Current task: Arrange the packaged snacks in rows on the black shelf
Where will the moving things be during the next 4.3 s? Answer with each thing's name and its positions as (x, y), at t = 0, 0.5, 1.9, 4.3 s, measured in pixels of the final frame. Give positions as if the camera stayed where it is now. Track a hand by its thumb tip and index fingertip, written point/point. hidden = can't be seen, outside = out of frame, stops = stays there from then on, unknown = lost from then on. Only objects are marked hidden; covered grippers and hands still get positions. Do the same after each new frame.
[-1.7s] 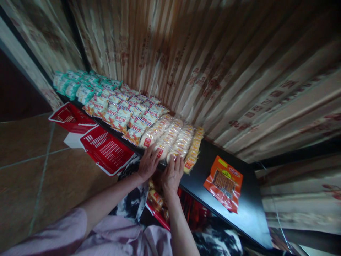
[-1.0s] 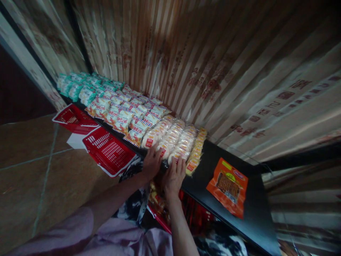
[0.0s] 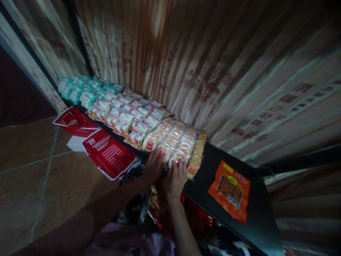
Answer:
left hand: (165, 163)/(166, 155) (162, 162)/(165, 155) (157, 155)/(157, 145) (163, 205)/(159, 203)
right hand: (172, 170)/(173, 162) (168, 162)/(169, 152) (166, 161)/(169, 152) (170, 206)/(168, 205)

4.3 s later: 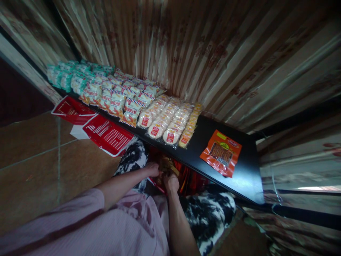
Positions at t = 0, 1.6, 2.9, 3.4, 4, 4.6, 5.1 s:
round white rice cracker packet: hidden hidden (163, 165) (165, 168) (167, 171) (168, 171) (160, 166)
right hand: (168, 172)/(167, 173) (167, 167)/(164, 164) unknown

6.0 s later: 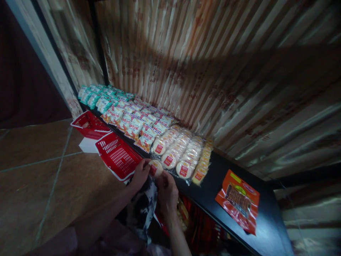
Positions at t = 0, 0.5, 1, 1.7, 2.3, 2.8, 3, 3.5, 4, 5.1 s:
round white rice cracker packet: (156, 169) (154, 154) (156, 151) stops
left hand: (149, 166)/(151, 162) (147, 153)/(149, 150) (152, 154)/(151, 147) (156, 160)/(156, 150) (157, 158)/(158, 149) (158, 158)/(158, 150) (159, 158)/(158, 149) (160, 157)/(160, 149) (160, 156)/(160, 149) (167, 165)/(167, 155)
right hand: (161, 177)/(161, 172) (154, 168)/(159, 158) (154, 166)/(160, 157) (157, 167)/(158, 159) (167, 168)/(165, 159) (166, 167)/(165, 159) (166, 167)/(165, 160) (167, 167)/(165, 160) (167, 167)/(166, 160) (171, 174)/(169, 165)

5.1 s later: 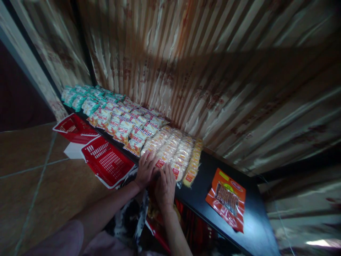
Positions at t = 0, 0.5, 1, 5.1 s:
left hand: (157, 169)/(157, 158) (158, 170)/(160, 159) (158, 177)/(161, 171) (169, 213)/(169, 214)
right hand: (161, 178)/(159, 168) (166, 181)/(167, 171) (170, 196)/(166, 186) (171, 215)/(166, 207)

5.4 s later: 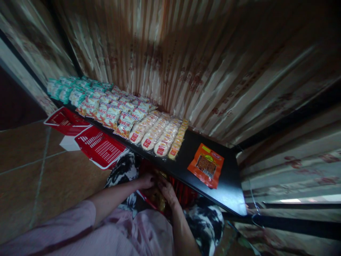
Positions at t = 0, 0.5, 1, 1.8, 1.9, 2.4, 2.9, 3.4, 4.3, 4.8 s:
small yellow rice cracker packet: hidden hidden hidden (154, 182) (154, 182) (160, 183) (166, 189) (170, 187) (176, 179) (179, 182)
right hand: (159, 183)/(157, 177) (159, 186)/(156, 186) (159, 184)/(156, 182) (155, 183)/(154, 178) (155, 183)/(154, 177) (162, 186)/(160, 181) (172, 186)/(166, 184) (177, 186)/(175, 179) (178, 187)/(178, 179) (179, 191)/(180, 180)

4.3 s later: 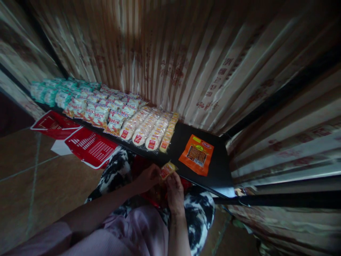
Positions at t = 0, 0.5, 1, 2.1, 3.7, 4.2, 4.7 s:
small yellow rice cracker packet: (167, 171) (170, 173) (176, 176) (179, 166) (184, 145) (185, 142) (186, 139)
right hand: (169, 177)/(169, 171) (170, 181)/(171, 171) (175, 185)/(175, 183) (181, 175)/(181, 174) (186, 148)/(186, 150) (186, 147)/(184, 147) (187, 143)/(186, 143)

